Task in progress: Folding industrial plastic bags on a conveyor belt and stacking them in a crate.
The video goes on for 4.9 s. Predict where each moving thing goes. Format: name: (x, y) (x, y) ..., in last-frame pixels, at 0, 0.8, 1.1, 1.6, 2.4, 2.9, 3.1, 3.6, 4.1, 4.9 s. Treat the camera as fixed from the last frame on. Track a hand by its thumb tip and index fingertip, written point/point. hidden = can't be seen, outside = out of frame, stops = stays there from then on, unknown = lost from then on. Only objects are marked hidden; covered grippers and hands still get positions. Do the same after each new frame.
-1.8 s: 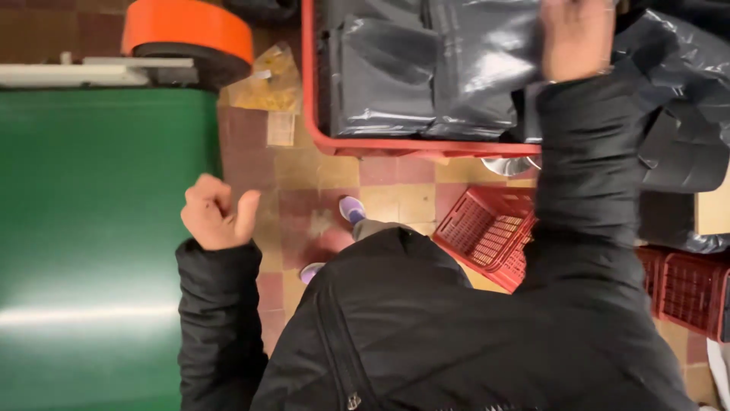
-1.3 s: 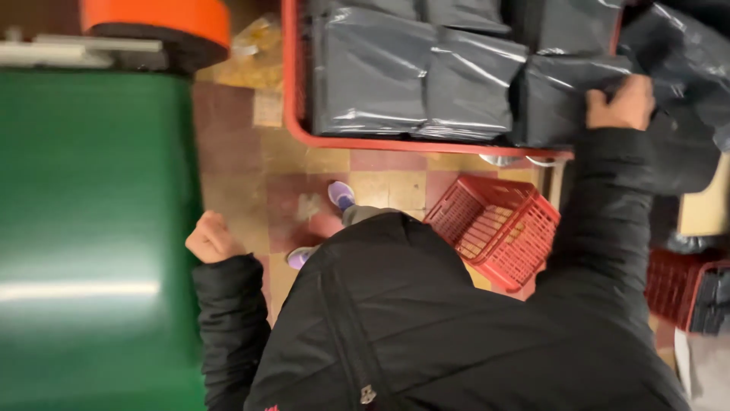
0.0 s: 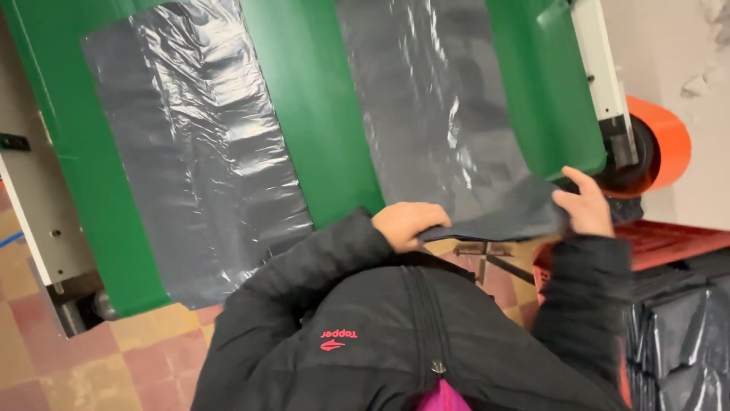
dark gray plastic bag: (431, 114) (411, 78) (405, 76) (416, 103) (436, 133) (446, 145) (439, 150) (474, 155) stops
dark gray plastic bag: (196, 148) (196, 148) (196, 148) (196, 148) (196, 148) (196, 148) (196, 148) (272, 166) (298, 138) (322, 146)
left hand: (427, 237)/(442, 222) (349, 23)/(339, 10) (417, 79)/(417, 45) (320, 93)/(358, 89) (402, 182)/(400, 182) (412, 126)/(408, 137) (411, 134)/(395, 132) (305, 279)/(288, 235) (219, 279)/(204, 241) (198, 80)/(193, 79)
right hand: (559, 194)/(563, 173) (446, 11)/outside (436, 27)/(445, 5) (469, 113)/(469, 109) (429, 184)/(422, 167) (455, 182)/(453, 169) (451, 180)/(449, 172) (326, 264)/(296, 239) (283, 246)/(262, 238) (299, 57)/(301, 56)

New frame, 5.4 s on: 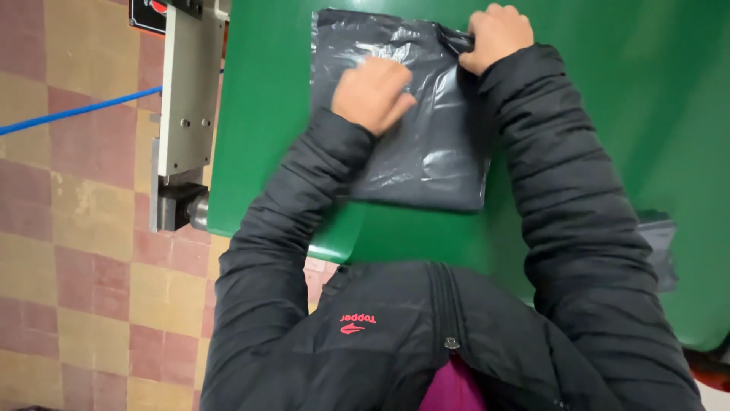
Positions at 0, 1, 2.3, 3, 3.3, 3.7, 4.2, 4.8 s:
dark gray plastic bag: (658, 251) (658, 251) (658, 251) (636, 199) (682, 279) (723, 390) (650, 399) hidden
dark gray plastic bag: (405, 114) (390, 144) (561, 179) (575, 151) (562, 168) (674, 339) outside hidden
left hand: (410, 101)/(406, 77) (322, 186)/(324, 183) (560, 183)/(546, 173) (625, 173)/(602, 147) (624, 210)/(633, 193) (722, 410)/outside (627, 329)/(603, 330) (553, 313)/(547, 302)
right hand: (467, 58)/(476, 39) (416, 195)/(412, 182) (599, 202)/(633, 190) (638, 204)/(672, 199) (665, 260)/outside (727, 402)/(725, 404) outside outside

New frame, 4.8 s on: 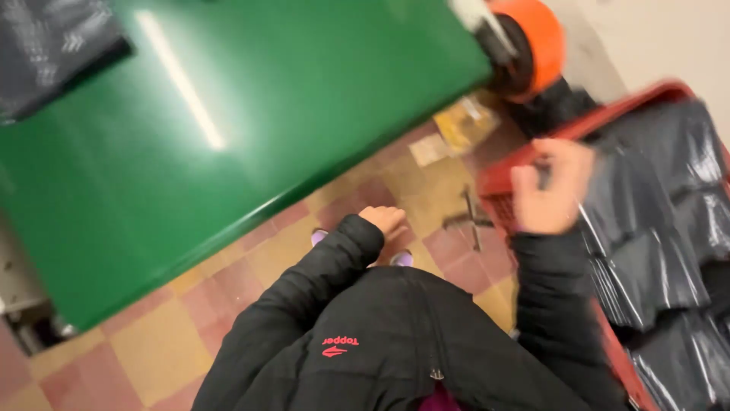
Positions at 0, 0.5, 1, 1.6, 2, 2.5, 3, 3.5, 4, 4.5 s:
dark gray plastic bag: hidden (294, 11) (292, 45) (255, 26) (259, 39) (245, 33) (252, 39) (219, 29) (278, 56) (262, 71)
left hand: (404, 230)/(397, 225) (335, 184)/(323, 148) (310, 164)/(308, 157) outside (201, 10)/(198, 16) (279, 33)/(285, 25) (226, 74)/(223, 67) (247, 108)/(241, 106) (278, 60)/(292, 88) (281, 65)/(268, 75)
right hand: (526, 168)/(539, 149) (431, 78)/(454, 62) (421, 89)/(436, 65) outside outside outside (324, 57)/(315, 52) (290, 82)/(283, 73) (342, 107)/(340, 106) (349, 94)/(349, 91)

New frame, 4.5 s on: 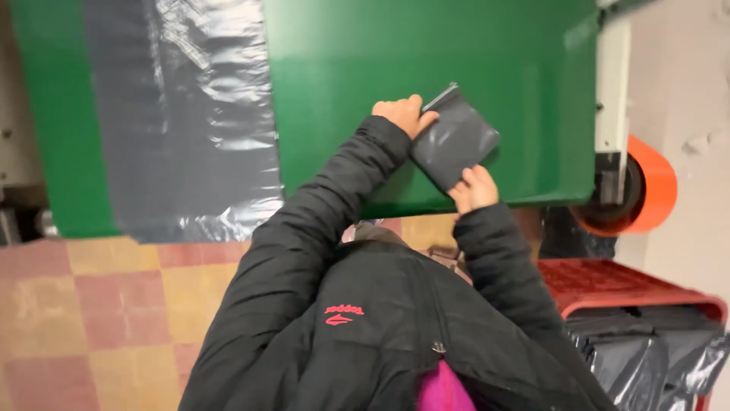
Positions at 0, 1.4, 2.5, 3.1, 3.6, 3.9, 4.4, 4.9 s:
dark gray plastic bag: (453, 139) (233, 90) (233, 90) (233, 90) (233, 90) (233, 90) (233, 90) (434, 179)
dark gray plastic bag: (182, 97) (212, 94) (220, 79) (191, 100) (195, 87) (195, 81) (348, 110) (434, 173)
left hand: (437, 115)/(414, 111) (151, 66)/(154, 60) (163, 36)/(222, 43) (174, 151)/(164, 137) (171, 67)/(177, 100) (173, 68)/(159, 69) (326, 92)/(312, 83) (414, 146)/(404, 131)
right hand: (469, 170)/(468, 166) (333, 89)/(331, 88) (276, 64)/(266, 51) (259, 133)/(248, 122) (231, 133)/(228, 113) (248, 112)/(245, 113) (381, 126)/(416, 124) (441, 172)/(462, 170)

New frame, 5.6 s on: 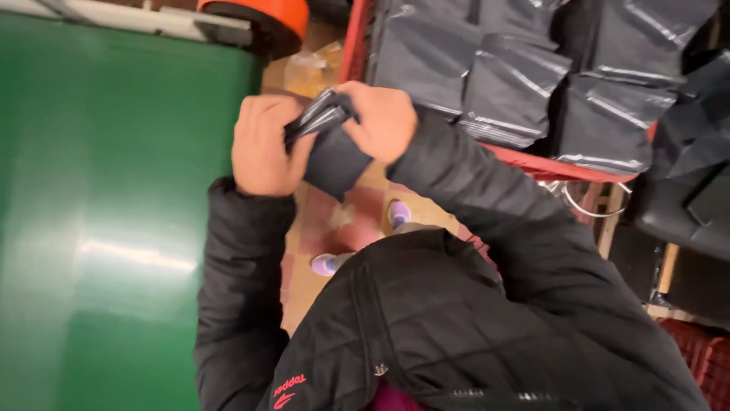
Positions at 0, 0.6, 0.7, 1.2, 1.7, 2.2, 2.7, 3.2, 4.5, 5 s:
dark gray plastic bag: (331, 146) (479, 76) (472, 77) (472, 77) hidden hidden hidden hidden hidden hidden
dark gray plastic bag: (331, 142) (525, 56) (516, 37) (516, 37) (516, 37) hidden hidden hidden hidden hidden
dark gray plastic bag: hidden hidden hidden hidden (185, 90) (232, 66) (181, 38) (210, 30) (248, 36) (285, 19)
left hand: (311, 128)/(297, 109) (507, 57)/(507, 14) (505, 62)/(505, 17) (513, 80)/(496, 15) (433, 131)/(403, 83) (310, 141)/(305, 129) (165, 74)/(170, 65) (165, 57)/(163, 63) (283, 107)/(271, 99) (272, 31)/(294, 57)
right hand: (340, 118)/(337, 88) (511, 73)/(516, 48) (523, 88)/(529, 62) (512, 116)/(533, 50) (482, 72)/(495, 34) (353, 87)/(321, 70) outside outside (304, 15)/(297, 13) (326, 66)/(316, 71)

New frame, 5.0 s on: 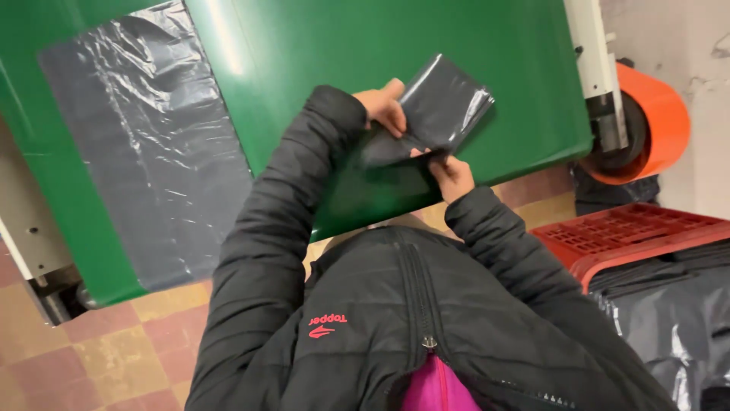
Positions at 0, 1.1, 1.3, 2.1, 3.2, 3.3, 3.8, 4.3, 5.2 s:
dark gray plastic bag: (433, 111) (406, 166) stops
dark gray plastic bag: (143, 146) (225, 161) (227, 159) (231, 109) (211, 121) (216, 129) (198, 151) (226, 107) (350, 115)
left hand: (406, 97)/(400, 127) (151, 281)/(157, 276) (172, 290)/(173, 291) (120, 94)/(109, 81) (69, 98)/(125, 89) (78, 110)/(131, 106) (133, 200)/(132, 193) (134, 90)/(171, 124) (300, 105)/(290, 101)
right hand: (425, 164)/(414, 160) (262, 276)/(226, 275) (258, 272)/(228, 268) (247, 56)/(256, 46) (192, 127)/(186, 123) (199, 152)/(191, 151) (180, 194)/(165, 183) (216, 158)/(210, 147) (356, 130)/(388, 113)

